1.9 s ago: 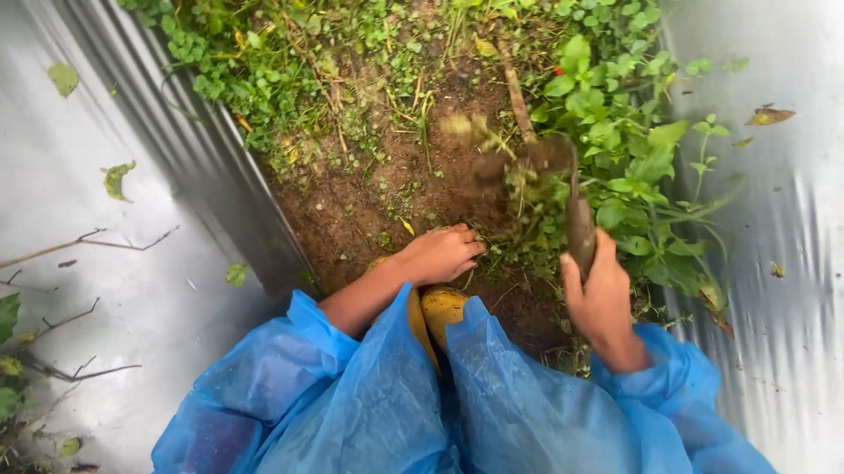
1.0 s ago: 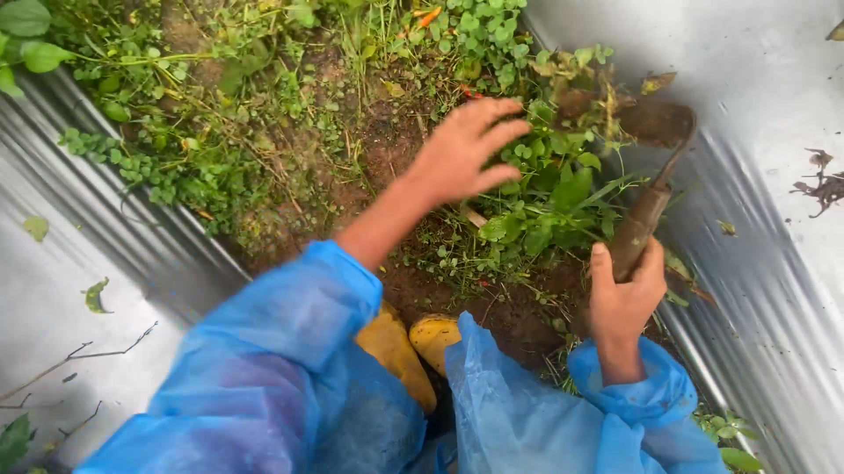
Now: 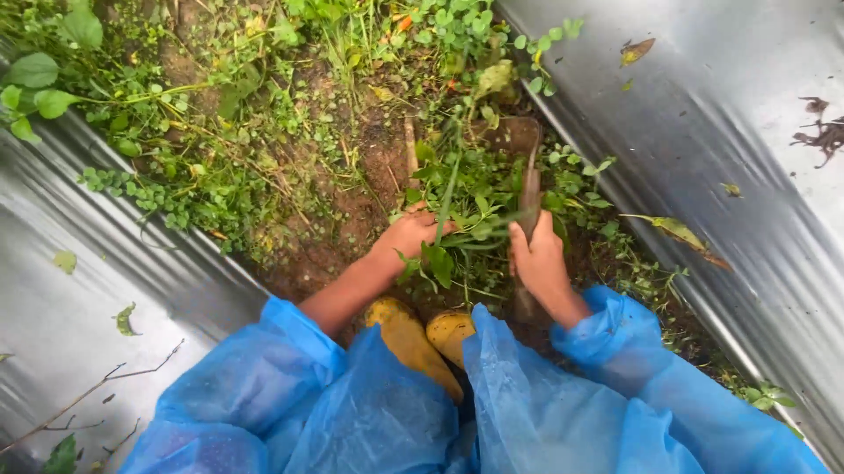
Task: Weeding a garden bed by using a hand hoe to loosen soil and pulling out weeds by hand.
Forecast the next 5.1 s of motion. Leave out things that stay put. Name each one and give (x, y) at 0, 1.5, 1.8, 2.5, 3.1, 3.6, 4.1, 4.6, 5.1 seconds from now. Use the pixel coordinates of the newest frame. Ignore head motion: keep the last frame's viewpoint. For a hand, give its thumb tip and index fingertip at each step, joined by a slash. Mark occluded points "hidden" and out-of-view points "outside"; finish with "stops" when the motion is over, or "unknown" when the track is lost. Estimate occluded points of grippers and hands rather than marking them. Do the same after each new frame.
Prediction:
hand hoe with wooden handle: (531, 182) (496, 163) (508, 127) (544, 256) (590, 297) (540, 213) (555, 202) (568, 217) (560, 208)
bunch of leafy weeds with long grass blades: (468, 217) (474, 230) (479, 252) (499, 285) (519, 281) (482, 257) (505, 267) (522, 285) (539, 328)
left hand: (449, 237)/(452, 225) (445, 266)/(457, 251) (458, 296)/(477, 290) (475, 329)/(481, 331) (468, 328)/(492, 322) (466, 294)/(491, 242) (466, 286)/(495, 269) (468, 317)/(494, 321) (484, 327)/(515, 335)
right hand: (516, 225)/(520, 223) (483, 205)/(491, 215) (497, 175)/(501, 181) (543, 304)/(561, 303) (580, 326)/(603, 313) (527, 257)/(534, 265) (545, 239)/(550, 252) (555, 257)/(562, 268) (558, 245)/(571, 268)

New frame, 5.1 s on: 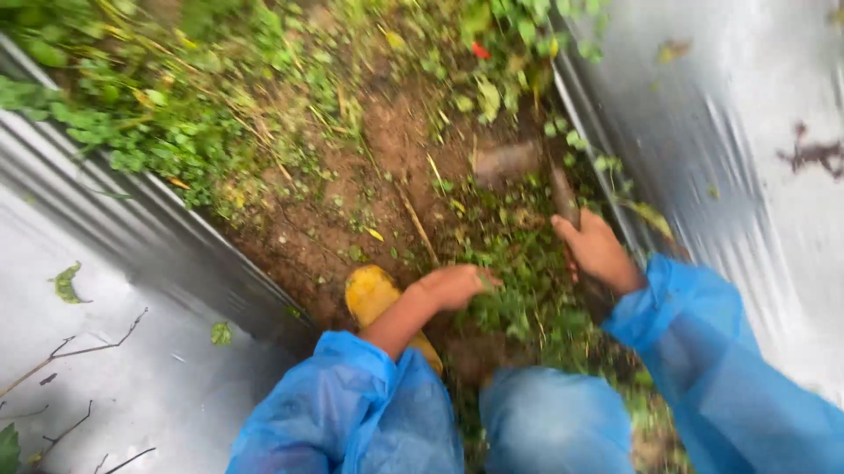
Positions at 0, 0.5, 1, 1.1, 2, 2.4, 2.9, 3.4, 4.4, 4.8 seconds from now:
hand hoe with wooden handle: (561, 184) (558, 145) (547, 210) (548, 264) (591, 245) (582, 220) (618, 324) (574, 181) (516, 210) (519, 222)
bunch of leafy weeds with long grass blades: (514, 292) (513, 289) (515, 308) (514, 312) (526, 311) (519, 311) (526, 320) (555, 337) (504, 356) (504, 356)
left hand: (461, 288)/(489, 297) (464, 279)/(482, 285) (470, 298)/(485, 296) (474, 313)/(486, 312) (466, 328)/(472, 325) (453, 308)/(481, 302) (476, 294)/(452, 235) (546, 354)/(520, 339) (387, 127)/(396, 131) (428, 229)/(422, 228)
right hand: (554, 219)/(560, 241) (540, 181)/(540, 191) (538, 247)/(541, 251) (540, 289)/(545, 298) (573, 275)/(579, 279) (567, 255)/(578, 256) (592, 349)/(602, 355) (561, 217)/(560, 228) (510, 243)/(514, 242) (511, 252)/(515, 255)

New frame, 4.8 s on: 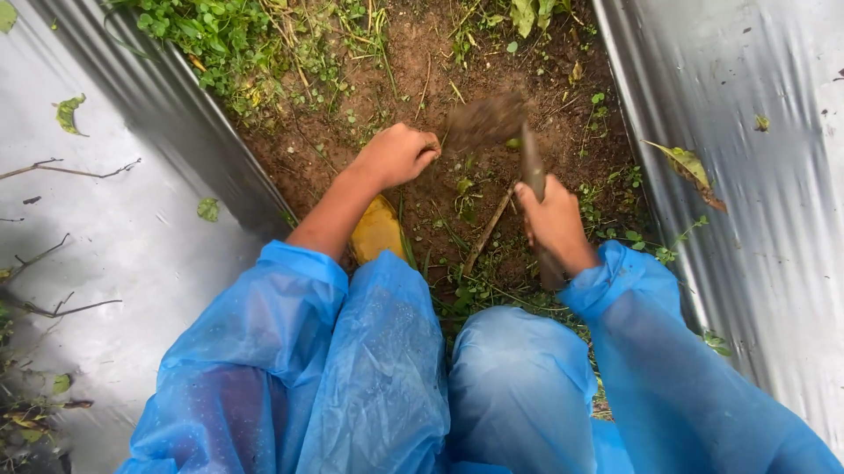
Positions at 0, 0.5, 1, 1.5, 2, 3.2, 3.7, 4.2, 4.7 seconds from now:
hand hoe with wooden handle: (530, 155) (489, 175) (512, 175) (614, 288) (575, 182) (553, 162) (557, 181) (565, 177) (543, 21)
short pale wooden stick: (489, 228) (489, 228) (489, 228) (563, 291) hidden hidden hidden hidden hidden
left hand: (432, 157)/(427, 157) (432, 167)/(423, 169) (459, 254)/(445, 250) (463, 240)/(449, 242) (464, 241)/(448, 237) (450, 169)/(444, 167) (476, 150)/(476, 146) (484, 164)/(486, 164) (400, 101)/(405, 99)
right hand: (519, 188)/(523, 196) (495, 208)/(508, 211) (507, 214)/(514, 223) (587, 318)/(596, 328) (556, 216)/(557, 231) (537, 195)/(540, 210) (546, 222)/(544, 237) (549, 220)/(548, 236) (526, 66)/(525, 92)

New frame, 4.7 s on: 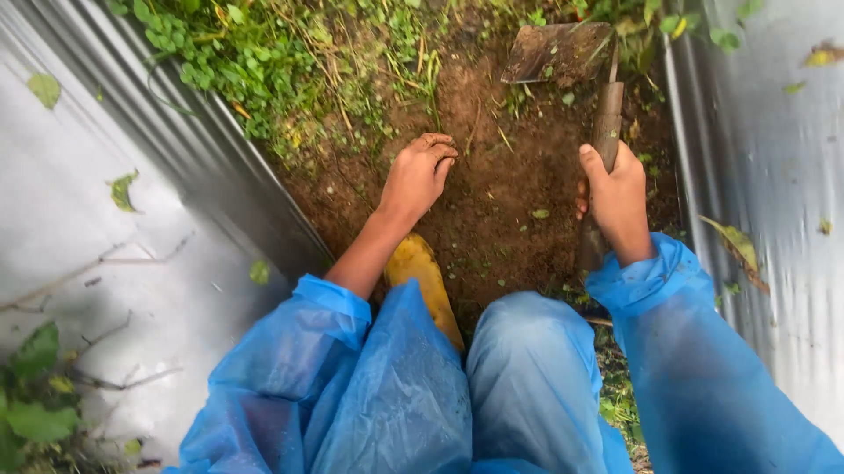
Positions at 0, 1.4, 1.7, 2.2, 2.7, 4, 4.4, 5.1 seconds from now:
hand hoe with wooden handle: (611, 103) outside outside (447, 48) (470, 43) (492, 59) (490, 54) (449, 35)
left hand: (450, 157)/(454, 153) (412, 121)/(418, 113) (413, 130)/(411, 125) (410, 126)/(403, 123) (410, 132)/(410, 123) (421, 135)/(423, 121) (416, 140)/(419, 126) (410, 145)/(411, 130)
right hand: (587, 145)/(582, 167) (473, 2)/(482, 13) outside/(473, 1) (453, 82)/(467, 87) (467, 92)/(481, 98) (487, 116)/(501, 125) (484, 111)/(494, 116) (453, 93)/(467, 100)

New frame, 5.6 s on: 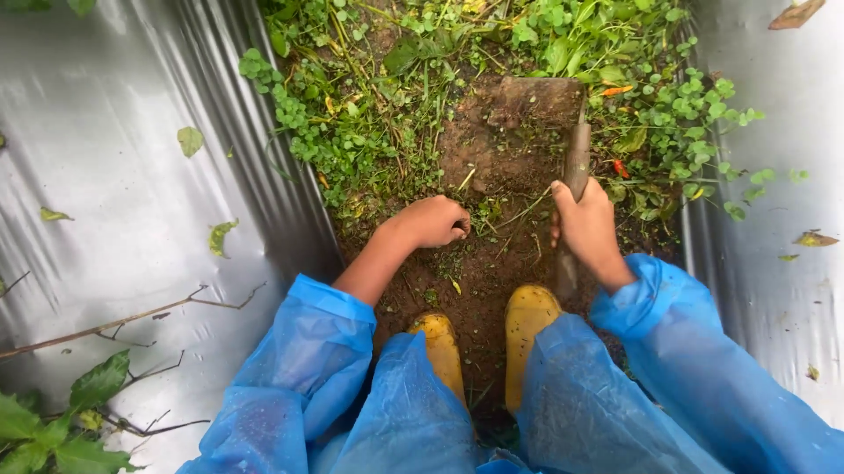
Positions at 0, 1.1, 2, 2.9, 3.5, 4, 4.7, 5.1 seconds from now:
hand hoe with wooden handle: (580, 138) (606, 117) (676, 114) (655, 121) (579, 184) (575, 139) (575, 78) (571, 84)
clump of light green broadleaf weeds: (567, 53) (567, 53) (569, 49) (500, 108) (471, 121) (436, 155) (458, 130) (424, 169)
left hand: (465, 232)/(451, 239) (505, 158)/(501, 166) (534, 162)/(539, 122) (509, 177)/(507, 174) (447, 201)/(441, 195) (431, 234)/(421, 224) (445, 130)/(444, 112) (446, 204)/(430, 186)
right hand: (554, 181)/(557, 196) (582, 161)/(591, 171) (636, 164)/(643, 168) (623, 166)/(624, 175) (576, 228)/(583, 237) (565, 186)/(571, 197) (554, 127)/(563, 141) (568, 128)/(591, 135)

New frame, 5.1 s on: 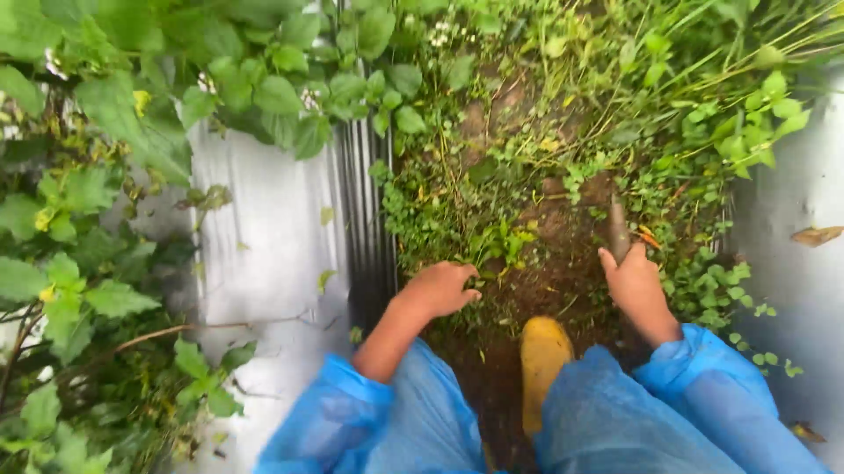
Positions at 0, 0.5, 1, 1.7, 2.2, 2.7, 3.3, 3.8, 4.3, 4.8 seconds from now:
hand hoe with wooden handle: (617, 217) (590, 232) (509, 232) (556, 163) (527, 188) (498, 228) (504, 252) (508, 218) (513, 209) (506, 254)
left hand: (477, 293)/(473, 272) (476, 293)/(471, 261) (461, 304)/(458, 267) (464, 315)/(465, 282) (462, 308)/(462, 278) (461, 306)/(462, 275) (460, 305)/(461, 276) (460, 306)/(460, 279) (460, 306)/(461, 278) (457, 289)/(460, 266)
right hand: (603, 252)/(626, 261) (559, 260)/(574, 267) (495, 263)/(509, 267) (531, 188)/(538, 197) (506, 206)/(518, 211) (488, 257)/(496, 261) (494, 288)/(508, 289) (497, 255)/(507, 254) (500, 245)/(512, 246) (501, 290)/(512, 296)

